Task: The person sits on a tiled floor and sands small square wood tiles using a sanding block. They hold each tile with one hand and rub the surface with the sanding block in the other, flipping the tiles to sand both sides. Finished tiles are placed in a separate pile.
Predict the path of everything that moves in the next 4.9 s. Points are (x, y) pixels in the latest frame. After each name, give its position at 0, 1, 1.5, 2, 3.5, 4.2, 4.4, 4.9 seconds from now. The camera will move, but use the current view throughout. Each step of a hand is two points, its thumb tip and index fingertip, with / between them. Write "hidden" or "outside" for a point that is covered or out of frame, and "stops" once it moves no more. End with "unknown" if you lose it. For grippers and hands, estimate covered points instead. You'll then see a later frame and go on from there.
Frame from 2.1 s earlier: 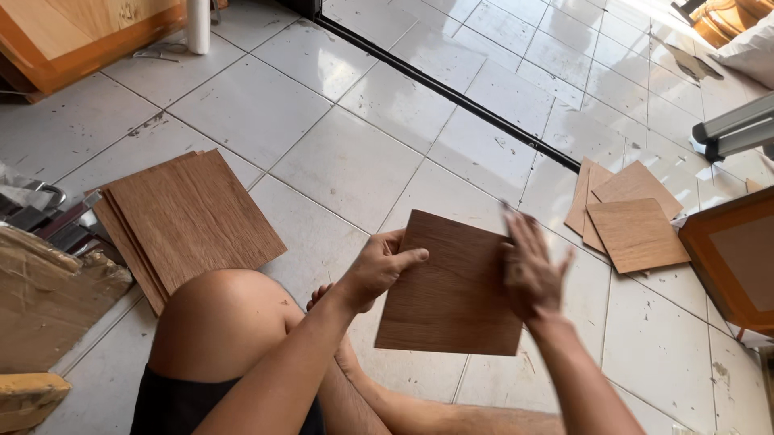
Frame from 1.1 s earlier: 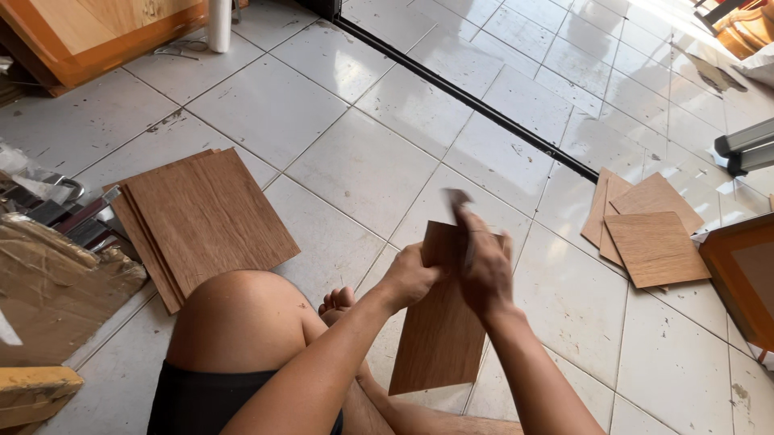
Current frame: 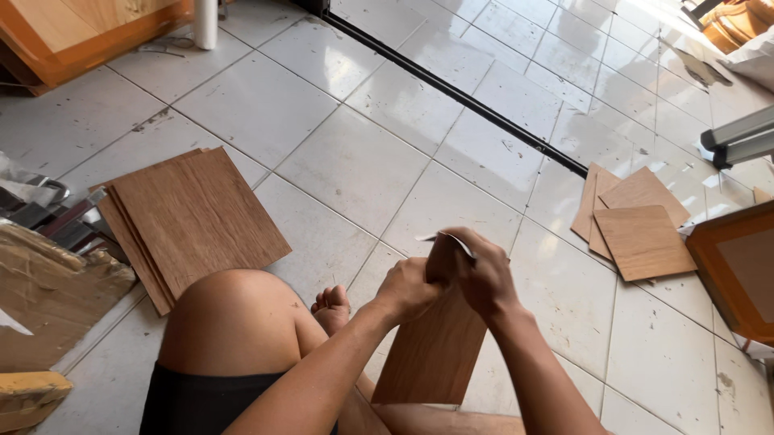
thin brown wood tile: (434, 329) (437, 323) (431, 324) (433, 318) (444, 324) (453, 322) (447, 331) (469, 255)
folded dark sandpaper: (445, 254) (494, 242) (443, 244) (479, 246) (500, 259) (539, 181) (453, 222) (520, 243)
left hand: (438, 294)/(446, 290) (434, 292)/(433, 288) (437, 291)/(437, 287) (433, 290)/(428, 287) (452, 296)/(447, 295) (450, 313)/(444, 306) (451, 313)/(444, 303) (455, 254)/(440, 239)
right hand: (459, 260)/(440, 242) (479, 279)/(483, 242) (440, 287)/(441, 241) (471, 274)/(479, 240) (499, 266)/(484, 264) (527, 208)/(519, 213) (452, 255)/(443, 254) (511, 243)/(505, 231)

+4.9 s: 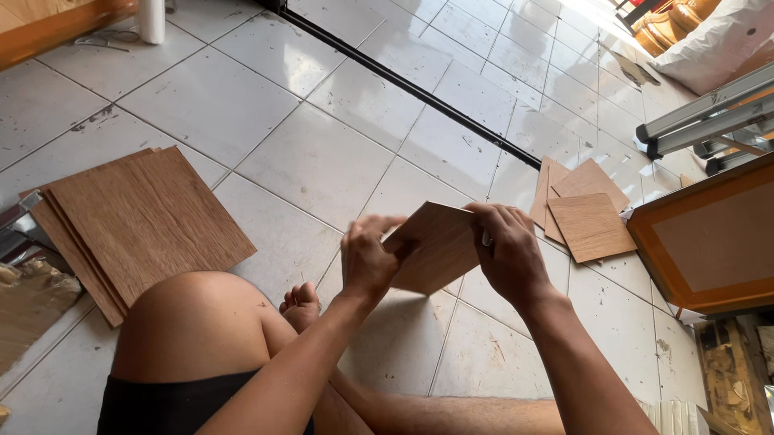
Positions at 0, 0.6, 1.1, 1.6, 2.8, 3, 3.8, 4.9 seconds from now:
thin brown wood tile: (435, 247) (376, 240) (364, 245) (363, 248) (373, 251) (371, 252) (393, 248) (450, 265)
folded dark sandpaper: (483, 232) (404, 278) (403, 290) (422, 288) (419, 309) (404, 310) (447, 284) (499, 254)
left hand: (423, 246)/(407, 233) (379, 259)/(378, 280) (371, 278)/(369, 295) (385, 279)/(365, 285) (378, 276)/(370, 294) (380, 280)/(377, 299) (402, 276)/(387, 288) (434, 296)/(391, 266)
right hand: (475, 232)/(469, 221) (400, 321)/(387, 289) (403, 325)/(399, 285) (418, 331)/(423, 283) (410, 332)/(406, 298) (407, 331)/(405, 291) (440, 322)/(424, 281) (495, 292)/(480, 290)

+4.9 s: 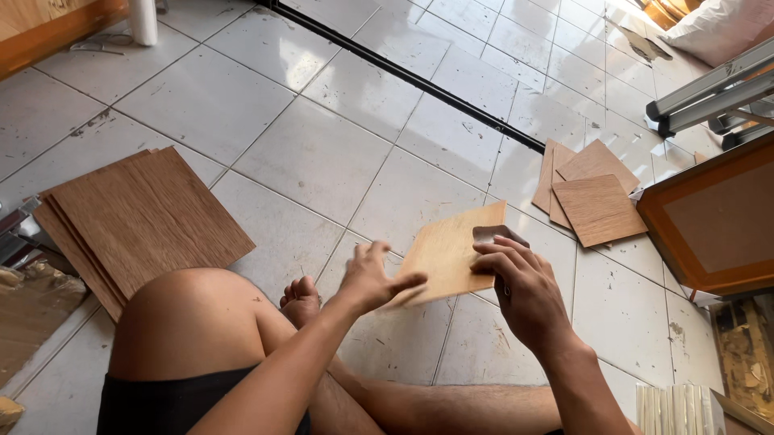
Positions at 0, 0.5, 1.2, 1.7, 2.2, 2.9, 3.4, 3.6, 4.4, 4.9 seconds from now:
thin brown wood tile: (447, 254) (430, 274) (432, 280) (425, 286) (424, 289) (422, 285) (423, 287) (420, 286) (443, 272) (425, 276)
folded dark sandpaper: (496, 240) (468, 222) (471, 237) (462, 234) (415, 227) (480, 255) (468, 242) (443, 224) (517, 297) (454, 215)
left hand: (432, 285)/(390, 257) (421, 273)/(416, 284) (416, 274)/(409, 284) (411, 278)/(402, 284) (404, 280)/(399, 287) (406, 279)/(393, 284) (410, 282)/(397, 282) (411, 280)/(398, 286) (418, 274)/(404, 283) (434, 280)/(435, 241)
right hand: (493, 279)/(478, 278) (460, 255)/(468, 215) (469, 261)/(460, 231) (461, 264)/(456, 232) (414, 256)/(413, 214) (462, 281)/(481, 244) (450, 257)/(465, 241) (416, 254)/(431, 222) (523, 285)/(531, 294) (444, 233)/(438, 205)

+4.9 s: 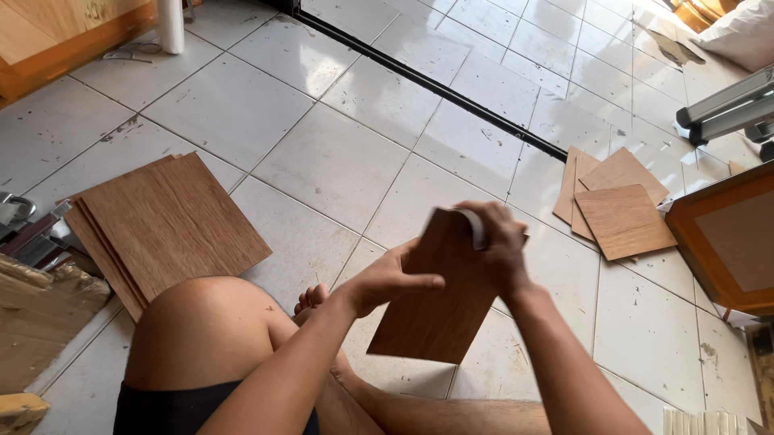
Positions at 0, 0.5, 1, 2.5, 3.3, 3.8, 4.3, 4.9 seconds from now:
thin brown wood tile: (441, 288) (433, 316) (433, 322) (435, 317) (435, 317) (428, 307) stops
folded dark sandpaper: (473, 226) (423, 221) (406, 228) (446, 251) (499, 273) (487, 273) stops
left hand: (451, 293)/(453, 252) (424, 284)/(426, 281) (422, 287)/(424, 285) (436, 294)/(429, 289) (424, 278)/(408, 279) (413, 268)/(404, 268) stops
right hand: (462, 244)/(457, 215) (425, 272)/(408, 223) (410, 264)/(390, 250) (454, 277)/(439, 252) (486, 290)/(489, 277) (478, 294)/(479, 280) stops

